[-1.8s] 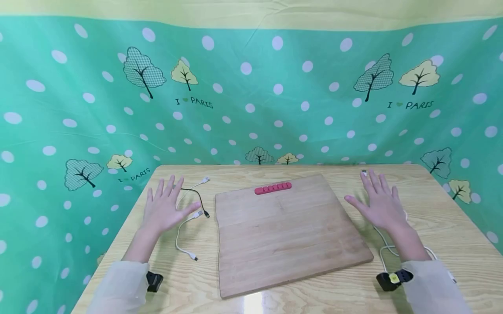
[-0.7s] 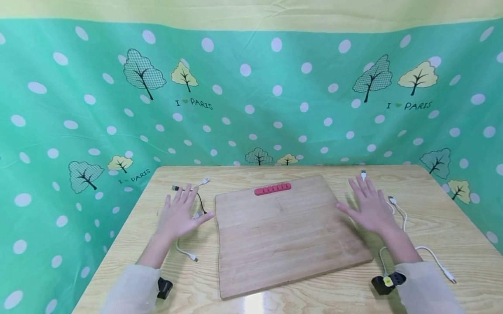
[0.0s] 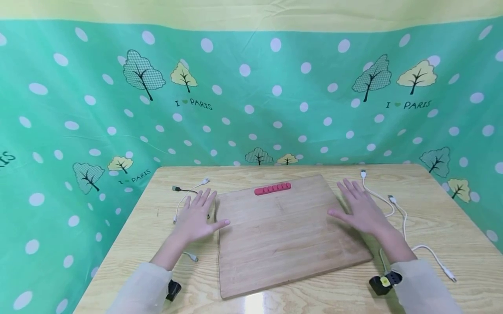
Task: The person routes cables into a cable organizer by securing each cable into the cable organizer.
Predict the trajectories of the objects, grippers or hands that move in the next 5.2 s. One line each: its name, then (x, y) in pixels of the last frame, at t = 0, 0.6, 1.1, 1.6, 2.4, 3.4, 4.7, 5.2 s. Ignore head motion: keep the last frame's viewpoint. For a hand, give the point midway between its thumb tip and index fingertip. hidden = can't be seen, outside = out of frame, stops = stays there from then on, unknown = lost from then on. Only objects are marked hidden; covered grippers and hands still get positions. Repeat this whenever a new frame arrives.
left hand: (218, 207) (230, 217) (240, 228) (242, 234) (242, 233) (241, 222) stops
right hand: (333, 197) (323, 206) (318, 218) (321, 225) (320, 226) stops

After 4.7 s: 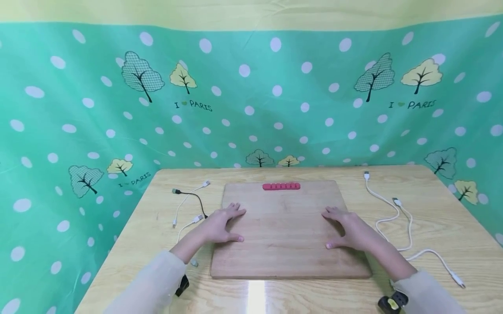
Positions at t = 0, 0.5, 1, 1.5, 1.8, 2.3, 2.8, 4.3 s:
short white USB cable: (178, 236) (178, 236) (178, 236) (178, 236) (178, 236) (178, 236) (174, 249) (194, 238)
left hand: (241, 225) (241, 224) (241, 225) (235, 218) (208, 203) (192, 217) (194, 221) (199, 204)
right hand: (322, 232) (322, 233) (322, 232) (322, 232) (319, 223) (301, 219) (287, 219) (244, 226)

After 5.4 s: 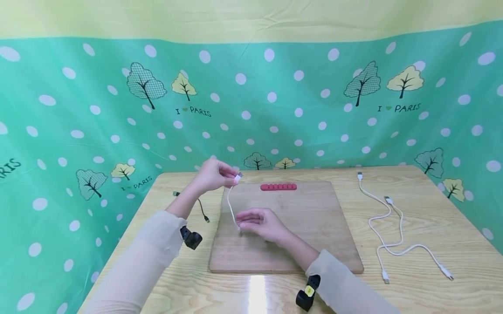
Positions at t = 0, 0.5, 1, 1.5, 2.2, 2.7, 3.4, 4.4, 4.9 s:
short white USB cable: (230, 206) (242, 206) (253, 203) (261, 201) (267, 203) (270, 202) (269, 198) stops
left hand: (234, 180) (244, 175) (249, 173) (256, 173) (263, 174) (266, 173) (264, 171) (268, 170) (268, 173)
right hand: (234, 223) (239, 225) (252, 225) (263, 223) (267, 226) (270, 224) (271, 219) (272, 213) (272, 213)

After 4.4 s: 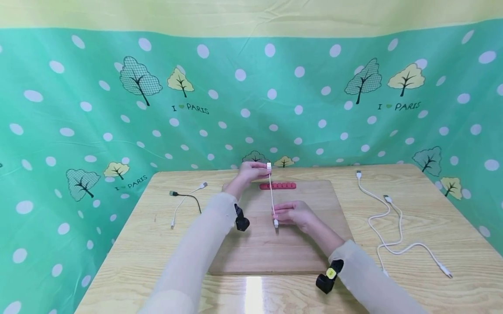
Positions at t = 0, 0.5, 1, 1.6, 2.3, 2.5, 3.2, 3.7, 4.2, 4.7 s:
left hand: (267, 169) (267, 172) (266, 176) (265, 179) (265, 179) (265, 179) (266, 180) (265, 179) (251, 176) (224, 178)

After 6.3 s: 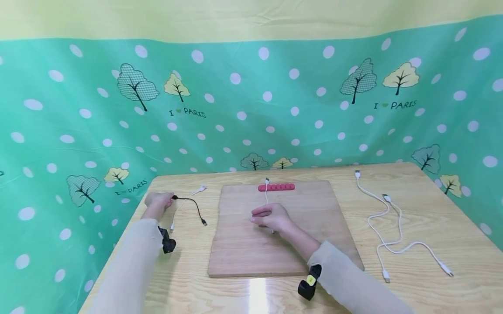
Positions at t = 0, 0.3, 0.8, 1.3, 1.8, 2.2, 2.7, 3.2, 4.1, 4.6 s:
short black USB cable: (195, 201) (197, 200) (195, 203) (195, 208) (195, 214) (202, 216) (219, 211) (231, 205) (245, 209) (258, 209)
left hand: (163, 197) (169, 196) (167, 195) (174, 189) (178, 189) (184, 187) (202, 180) (214, 176) (236, 175) (252, 177)
right hand: (248, 219) (247, 218) (244, 218) (241, 218) (235, 214) (229, 215) (219, 218) (220, 213) (236, 213) (248, 219)

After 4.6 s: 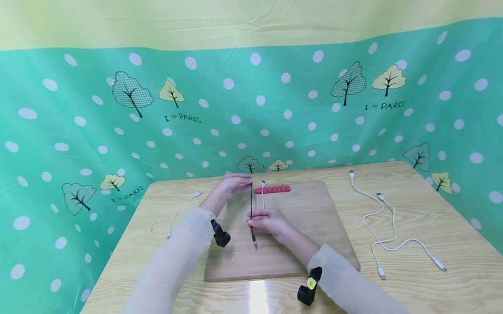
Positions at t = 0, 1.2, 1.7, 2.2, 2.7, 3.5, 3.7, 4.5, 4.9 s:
short black USB cable: (251, 208) (269, 207) (272, 205) (272, 203) (272, 202) (271, 205) stops
left hand: (247, 179) (260, 180) (264, 180) (265, 178) (265, 175) (264, 180) stops
right hand: (245, 221) (269, 225) (272, 222) (271, 221) (270, 219) (270, 222) stops

